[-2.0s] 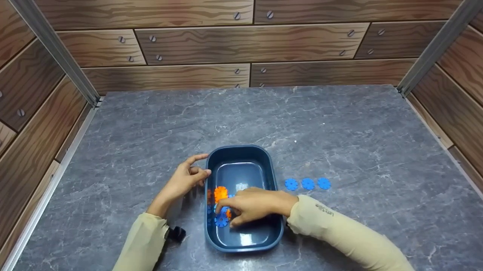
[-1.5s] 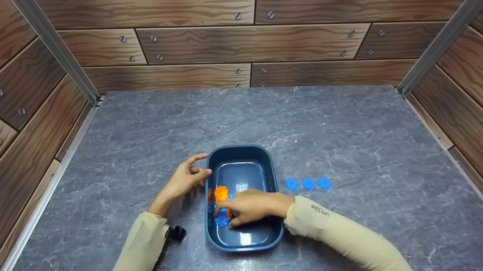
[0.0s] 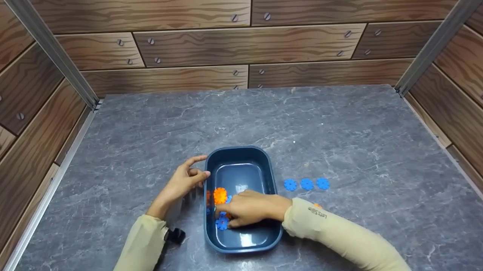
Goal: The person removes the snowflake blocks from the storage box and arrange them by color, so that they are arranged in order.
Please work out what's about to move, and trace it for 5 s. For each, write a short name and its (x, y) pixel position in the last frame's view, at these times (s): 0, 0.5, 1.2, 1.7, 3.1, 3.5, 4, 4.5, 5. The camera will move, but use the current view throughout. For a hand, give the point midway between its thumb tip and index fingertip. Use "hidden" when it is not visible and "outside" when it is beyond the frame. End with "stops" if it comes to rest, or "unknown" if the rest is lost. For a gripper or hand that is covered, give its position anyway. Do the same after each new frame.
blue snowflake block: (222, 224) (224, 217) (239, 199) (253, 197) (328, 181) (340, 180) stops
right hand: (230, 223) (232, 217) (246, 201) (258, 198) (331, 183) (342, 183) stops

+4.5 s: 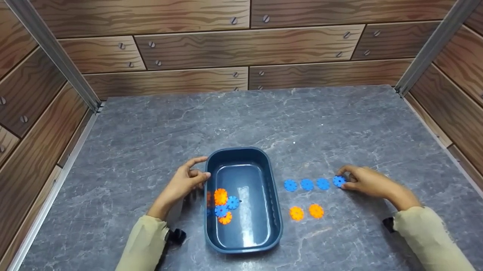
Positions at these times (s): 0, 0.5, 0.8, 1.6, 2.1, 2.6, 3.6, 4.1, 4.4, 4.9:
right hand: (342, 183) (343, 185) (343, 184) (339, 178) (328, 170) (310, 169) (268, 181) (251, 187) (243, 192) (234, 202)

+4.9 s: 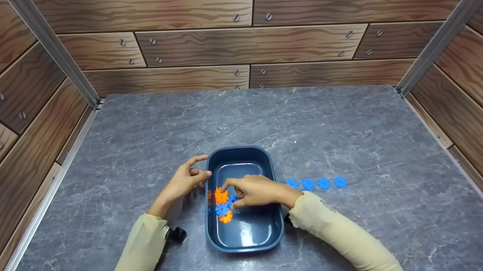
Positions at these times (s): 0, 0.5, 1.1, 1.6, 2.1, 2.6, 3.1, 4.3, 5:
blue snowflake block: (232, 201) (232, 201) (233, 201) (233, 202) (232, 202) (234, 197) (244, 184) (300, 167) (333, 173)
right hand: (235, 201) (240, 202) (240, 205) (240, 205) (239, 205) (241, 199) (250, 188) (303, 173) (334, 176)

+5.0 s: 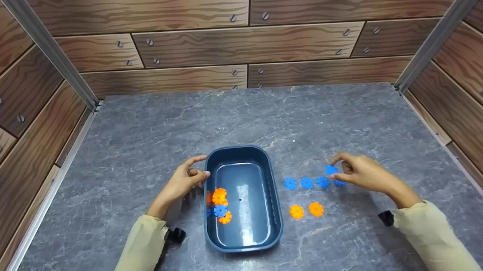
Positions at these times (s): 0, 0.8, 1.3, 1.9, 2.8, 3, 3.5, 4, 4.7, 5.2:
blue snowflake block: (331, 171) (350, 175) (354, 177) (355, 179) stops
right hand: (333, 174) (352, 178) (356, 180) (358, 181) (358, 182) (358, 182) (359, 181) (352, 171) (321, 171) (300, 173)

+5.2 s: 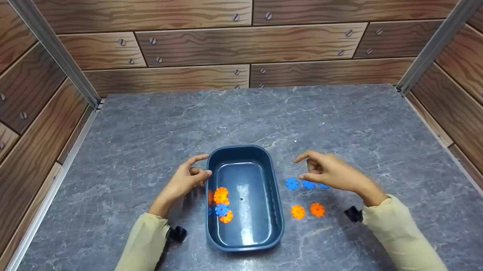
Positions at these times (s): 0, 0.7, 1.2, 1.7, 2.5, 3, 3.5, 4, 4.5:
right hand: (302, 173) (270, 180) (252, 182) (241, 188) (232, 197) (229, 200) (229, 201) (232, 203) (234, 203)

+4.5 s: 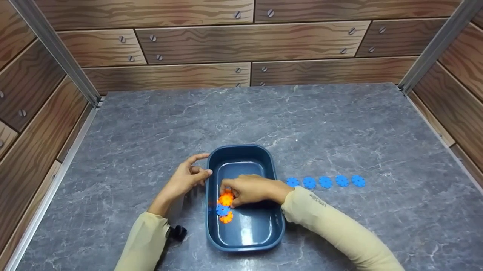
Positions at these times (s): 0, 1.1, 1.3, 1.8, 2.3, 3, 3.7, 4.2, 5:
orange snowflake block: (227, 199) (252, 182) (263, 179) (285, 178) (308, 182) (332, 191) (338, 204) (336, 206) (337, 208)
right hand: (235, 202) (258, 186) (268, 184) (291, 182) (312, 186) (334, 196) (340, 209) stops

